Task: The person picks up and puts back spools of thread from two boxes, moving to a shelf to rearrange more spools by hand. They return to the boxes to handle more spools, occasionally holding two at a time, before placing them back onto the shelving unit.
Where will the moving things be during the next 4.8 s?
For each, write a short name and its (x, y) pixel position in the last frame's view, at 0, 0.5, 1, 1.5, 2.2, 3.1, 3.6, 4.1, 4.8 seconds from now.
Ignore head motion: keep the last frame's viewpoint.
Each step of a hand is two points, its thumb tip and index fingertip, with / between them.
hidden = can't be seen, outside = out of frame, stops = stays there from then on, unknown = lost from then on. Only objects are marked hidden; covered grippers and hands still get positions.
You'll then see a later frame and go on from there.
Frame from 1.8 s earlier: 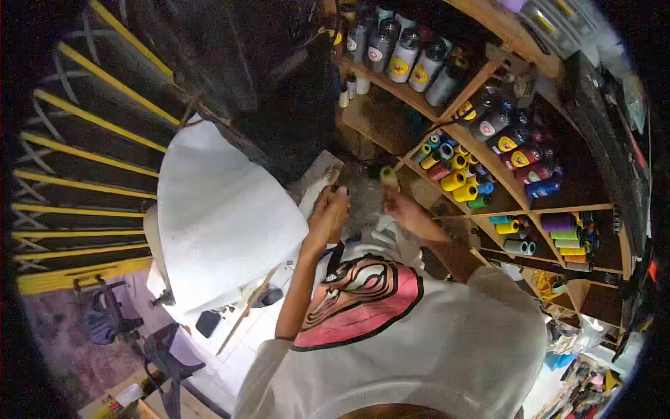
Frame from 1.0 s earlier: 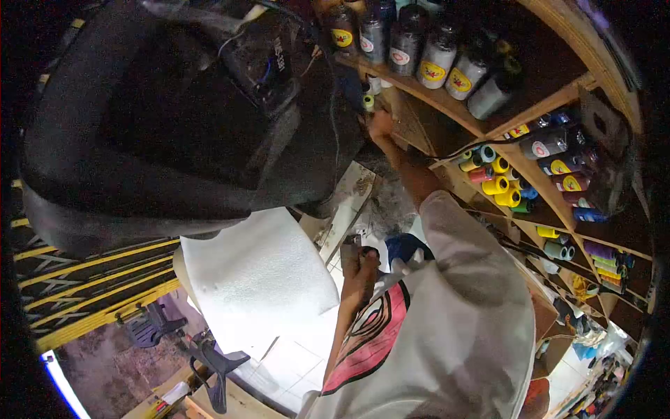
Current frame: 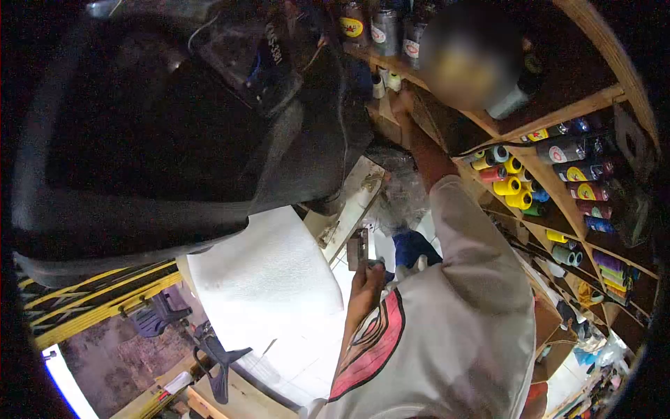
slim tan thread spool: (372, 267) (373, 268) (378, 269) (381, 249) (363, 246) (415, 150) (426, 89) (411, 77) (424, 102)
left hand: (377, 265)/(379, 265) (379, 265)/(381, 266) (382, 268)/(384, 268) (395, 248)/(390, 245) (385, 232)/(375, 216) (397, 148)/(402, 138) (399, 222)/(406, 217) (384, 252)/(389, 246) (372, 285)/(378, 277)
right hand: (392, 90)/(400, 88) (390, 93)/(394, 96) (393, 91)/(401, 85) (403, 77)/(412, 68) (401, 194)/(398, 174) (427, 156)/(433, 147) (419, 78)/(433, 77) (416, 86)/(430, 80) (426, 193)/(423, 173)

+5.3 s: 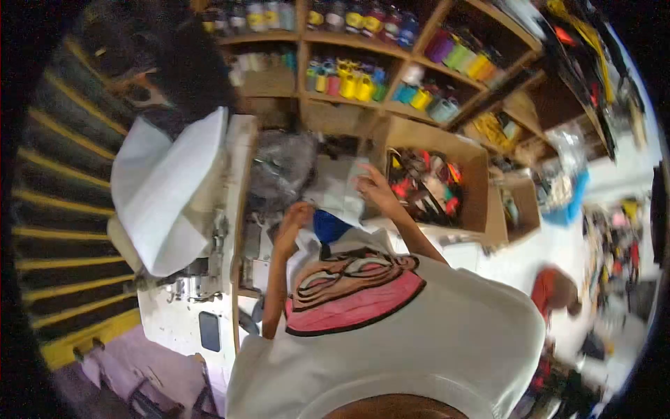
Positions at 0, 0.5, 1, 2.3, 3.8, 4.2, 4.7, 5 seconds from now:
large beige thread spool: hidden hidden hidden (521, 192) (540, 219) (547, 221) (547, 208) (549, 215)
light blue thread spool: hidden hidden hidden (491, 207) (491, 207) (487, 211) (534, 216) (543, 230)
left hand: (303, 213)/(306, 207) (376, 231)/(376, 227) (474, 211)/(472, 209) (508, 232)/(506, 233) (495, 211)/(492, 207) (488, 220)/(484, 215) (536, 220)/(528, 214) (548, 228)/(537, 220)
right hand: (359, 183)/(359, 168) (431, 219)/(434, 206) (519, 215)/(519, 212) (516, 211)/(518, 203) (537, 225)/(536, 213) (551, 219)/(544, 216) (554, 205)/(545, 200) (558, 216)/(548, 205)

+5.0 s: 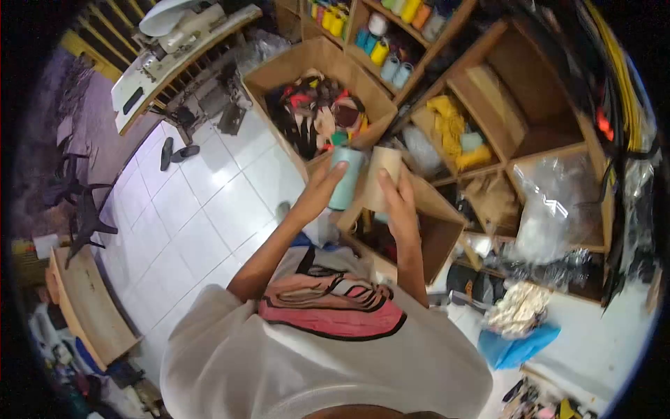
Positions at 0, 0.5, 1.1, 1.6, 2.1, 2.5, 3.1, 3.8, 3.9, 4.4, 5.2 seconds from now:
large beige thread spool: (382, 178) (270, 108) (234, 89) (202, 72) (206, 34) (204, 30) outside outside stops
light blue thread spool: (344, 178) (220, 138) (177, 127) (181, 71) (192, 44) (200, 36) (201, 27) (224, 35) (222, 36) (226, 38) (240, 3)
left hand: (340, 163)/(347, 158) (212, 120)/(212, 115) (161, 131)/(171, 130) (170, 64)/(178, 71) (185, 36)/(199, 41) (197, 26)/(207, 36) (201, 18)/(209, 28) (223, 26)/(224, 43) (223, 26)/(224, 43) (224, 29)/(225, 46) outside/(239, 7)
right hand: (385, 173)/(388, 156) (264, 92)/(284, 78) (248, 86)/(261, 80) (211, 60)/(217, 62) (206, 27)/(214, 33) (203, 26)/(214, 30) outside outside outside outside outside

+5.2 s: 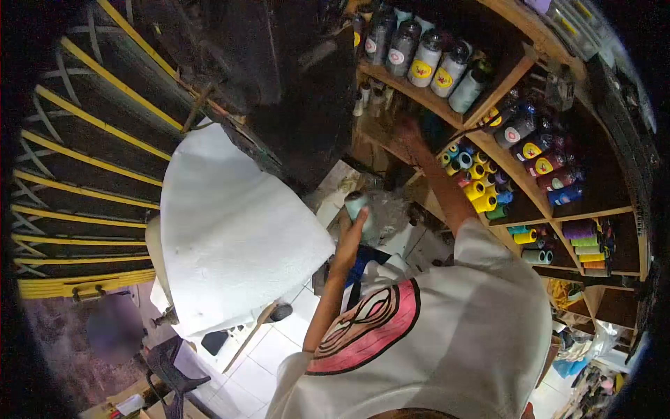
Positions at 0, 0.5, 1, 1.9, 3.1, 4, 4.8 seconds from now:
light blue thread spool: (359, 212) (355, 185) (407, 116) (407, 117) (409, 112) (421, 116) (428, 137)
left hand: (363, 207)/(351, 209) (366, 188)/(356, 180) (375, 215)/(370, 200) (361, 260)/(364, 252) (354, 292)/(359, 288) (354, 301)/(359, 294) (342, 337)/(348, 326)
right hand: (393, 121)/(388, 115) (371, 207)/(365, 194) (398, 117)/(403, 111) (406, 123)/(411, 118) (406, 116)/(418, 119) (411, 120)/(420, 122) (351, 304)/(343, 295)

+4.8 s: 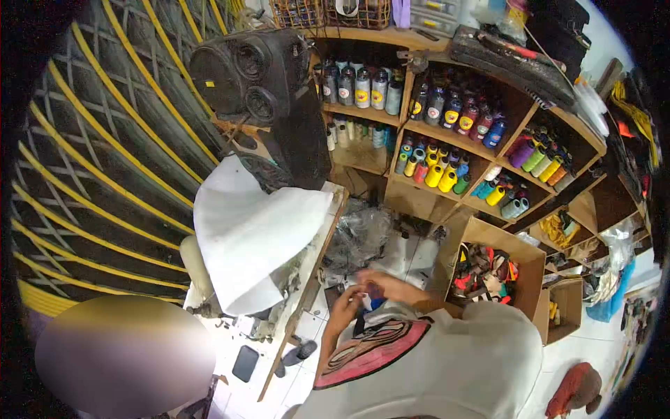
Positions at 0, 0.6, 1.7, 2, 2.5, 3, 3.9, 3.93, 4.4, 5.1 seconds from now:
left hand: (361, 297)/(363, 288) (400, 302)/(402, 299) outside outside (533, 407)/(533, 403) (547, 374)/(545, 370) (538, 303)/(543, 286) (538, 304)/(542, 287) (552, 322)/(548, 316) (537, 304)/(531, 301)
right hand: (362, 277)/(354, 275) (390, 310)/(383, 300) outside outside (527, 406)/(531, 403) (553, 370)/(553, 369) (584, 339)/(583, 337) (585, 339)/(583, 338) (586, 321)/(585, 318) (578, 304)/(576, 301)

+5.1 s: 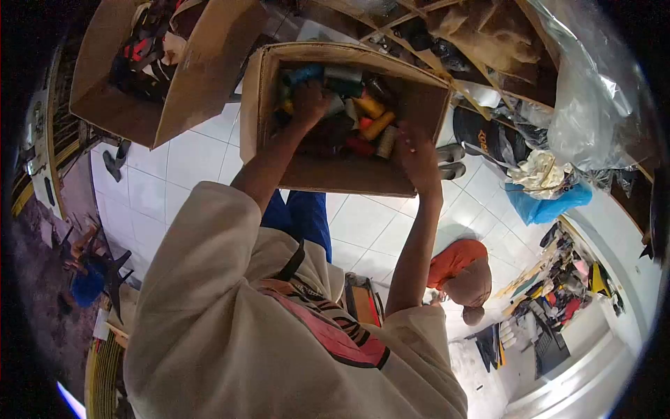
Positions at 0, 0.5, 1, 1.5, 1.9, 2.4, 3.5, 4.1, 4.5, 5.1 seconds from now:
light blue thread spool: (331, 106) (322, 117) (287, 199) (259, 229) (231, 217) (195, 201) (171, 138) (143, 272) (131, 306) (82, 292)
large grey-green thread spool: (343, 73) (343, 73) (344, 75) (360, 87) (335, 133) (339, 108) (357, 317) (297, 371) (216, 403) hidden
left hand: (326, 92)/(313, 82) (316, 118)/(302, 110) (264, 204)/(270, 183) (246, 230)/(254, 208) (211, 205)/(223, 185) (169, 190)/(188, 168) (172, 135)/(186, 135) (131, 254)/(147, 258) (118, 292)/(137, 291) (83, 295)/(87, 271)
right hand: (401, 136)/(400, 123) (368, 83)/(369, 81) (353, 71)/(369, 66) (365, 96)/(382, 94) (337, 137)/(357, 124) (342, 110)/(349, 98) (357, 329)/(352, 287) (309, 365)/(288, 344) (223, 402)/(201, 382) outside

